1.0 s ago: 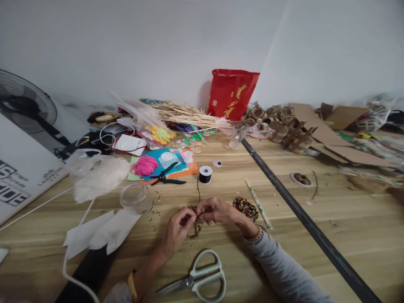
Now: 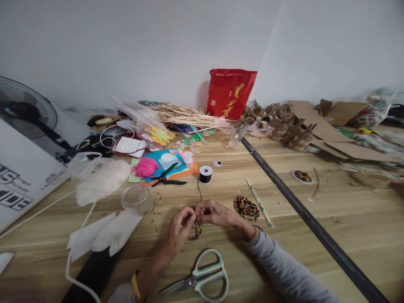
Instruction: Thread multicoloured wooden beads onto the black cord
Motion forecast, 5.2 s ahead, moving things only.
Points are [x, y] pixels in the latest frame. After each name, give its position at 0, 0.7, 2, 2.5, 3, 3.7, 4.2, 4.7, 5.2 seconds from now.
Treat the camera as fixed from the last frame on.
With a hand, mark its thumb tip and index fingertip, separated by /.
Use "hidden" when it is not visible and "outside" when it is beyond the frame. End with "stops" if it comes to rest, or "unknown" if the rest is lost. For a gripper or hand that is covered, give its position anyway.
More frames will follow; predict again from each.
multicoloured bead bracelet on black cord: [195, 231] [196, 223] [195, 234] [196, 229] [197, 232] [194, 234] [194, 233] [191, 243] [194, 235]
left hand: [196, 215]/[196, 220] [198, 216]/[199, 217] [197, 221]/[193, 222] [200, 220]/[195, 221] [200, 219]/[195, 221] [198, 220]/[195, 220] [201, 218]/[199, 224] [201, 227]/[200, 231] [203, 223]/[199, 224]
right hand: [196, 220]/[198, 221] [198, 214]/[198, 214] [197, 219]/[200, 222] [195, 215]/[198, 219] [200, 219]/[200, 222] [196, 218]/[200, 223] [198, 205]/[200, 217] [196, 208]/[203, 224] [201, 200]/[205, 214]

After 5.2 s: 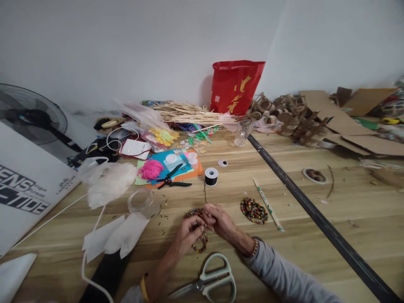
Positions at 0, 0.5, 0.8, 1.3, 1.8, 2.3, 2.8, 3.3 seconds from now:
left hand: [209, 229]/[205, 230] [208, 227]/[209, 222] [209, 227]/[208, 224] [207, 224]/[206, 228] [205, 228]/[204, 230] stops
right hand: [206, 206]/[211, 219] [209, 203]/[207, 208] [209, 203]/[207, 207] [207, 205]/[205, 210] [205, 212]/[205, 216] [203, 216]/[205, 221] [204, 210]/[202, 216] [205, 211]/[203, 216]

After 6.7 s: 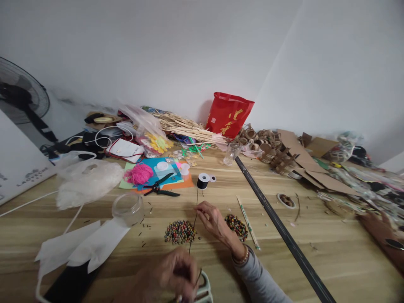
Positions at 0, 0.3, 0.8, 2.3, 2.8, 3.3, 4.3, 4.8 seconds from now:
multicoloured bead bracelet on black cord: [180, 297] [185, 243] [188, 240] [183, 240] [184, 236] [187, 235] [188, 239] [189, 243]
white-handled scissors: [202, 291] [202, 291] outside [209, 238] [214, 244] [218, 246] [212, 246] [210, 247]
left hand: [195, 280]/[191, 281] [193, 233]/[190, 236] [191, 239]/[192, 232] [187, 232]/[189, 228] [187, 230]/[184, 229] [187, 229]/[185, 227] [188, 233]/[186, 231] [189, 236]/[187, 232]
right hand: [198, 212]/[193, 211] [209, 230]/[207, 236] outside/[180, 299] [216, 249]/[202, 235] [219, 254]/[207, 250] [218, 259]/[213, 263] [203, 267]/[199, 249] [202, 263]/[198, 248]

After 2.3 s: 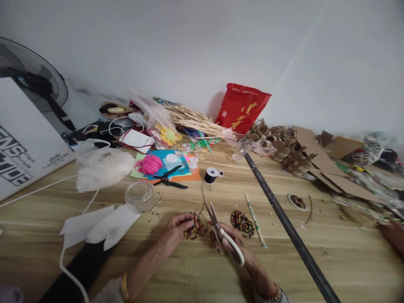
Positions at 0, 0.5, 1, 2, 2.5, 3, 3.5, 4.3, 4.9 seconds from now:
multicoloured bead bracelet on black cord: [191, 231] [192, 227] [194, 226] [196, 230] [197, 234] stops
white-handled scissors: [220, 232] [226, 237] [232, 240] [224, 239] [222, 240] [219, 239] [219, 239] [217, 238] [216, 237]
right hand: [224, 242]/[209, 227] [226, 248]/[214, 243] [226, 252]/[220, 255] [209, 257]/[206, 241] [208, 254]/[205, 239] [206, 251]/[202, 232] stops

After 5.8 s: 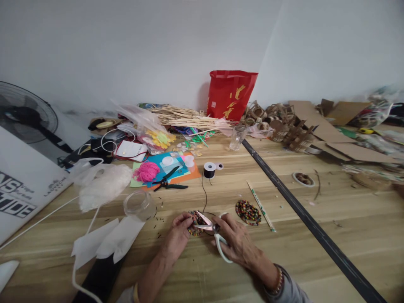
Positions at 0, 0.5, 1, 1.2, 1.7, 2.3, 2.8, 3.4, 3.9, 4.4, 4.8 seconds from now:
multicoloured bead bracelet on black cord: [194, 228] [196, 231] [195, 231] [195, 231] [195, 231] [192, 224] [194, 225] [200, 232] [203, 234] [203, 233] [203, 239]
white-handled scissors: [215, 231] [213, 232] [212, 232] [212, 232] [212, 233] [208, 252] [201, 272] stops
left hand: [193, 220]/[191, 217] [201, 226]/[198, 223] [200, 226]/[198, 223] [200, 225]/[198, 223] [200, 226]/[198, 222] [192, 219]/[190, 216] [195, 224]/[194, 218] [200, 230]/[199, 226] [203, 234]/[203, 229] [205, 234]/[204, 230] [207, 242]/[205, 237]
right hand: [214, 240]/[211, 221] [212, 240]/[209, 223] [212, 241]/[208, 222] [212, 240]/[208, 222] [213, 240]/[208, 223] [211, 261]/[206, 243] [210, 281]/[202, 269] [207, 238]/[205, 232] [204, 236]/[205, 238] [207, 235]/[207, 236] [206, 236]/[207, 239]

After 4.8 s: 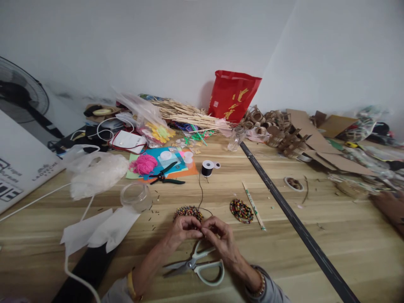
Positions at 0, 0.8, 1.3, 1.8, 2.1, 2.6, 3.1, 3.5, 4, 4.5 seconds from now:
multicoloured bead bracelet on black cord: [199, 232] [200, 226] [202, 222] [202, 226] [199, 221] [189, 215] [186, 213] [188, 217] [191, 218] [193, 218]
white-handled scissors: [194, 265] [194, 265] [194, 265] [194, 265] [194, 265] [194, 266] [217, 250] [210, 218] [205, 224] [205, 224]
left hand: [203, 235]/[201, 231] [200, 226]/[198, 220] [201, 224]/[196, 222] [202, 227]/[200, 226] [196, 219]/[195, 216] [189, 211]/[189, 209] [185, 207]/[186, 207] [188, 211]/[188, 210] [191, 214]/[191, 212] [193, 214]/[192, 213]
right hand: [203, 230]/[203, 233] [203, 231]/[203, 232] [206, 230]/[206, 231] [205, 233]/[200, 231] [206, 233]/[205, 230] [206, 272]/[190, 258] [217, 255]/[209, 240] [214, 236]/[206, 213] [202, 242]/[202, 217] [206, 237]/[202, 219]

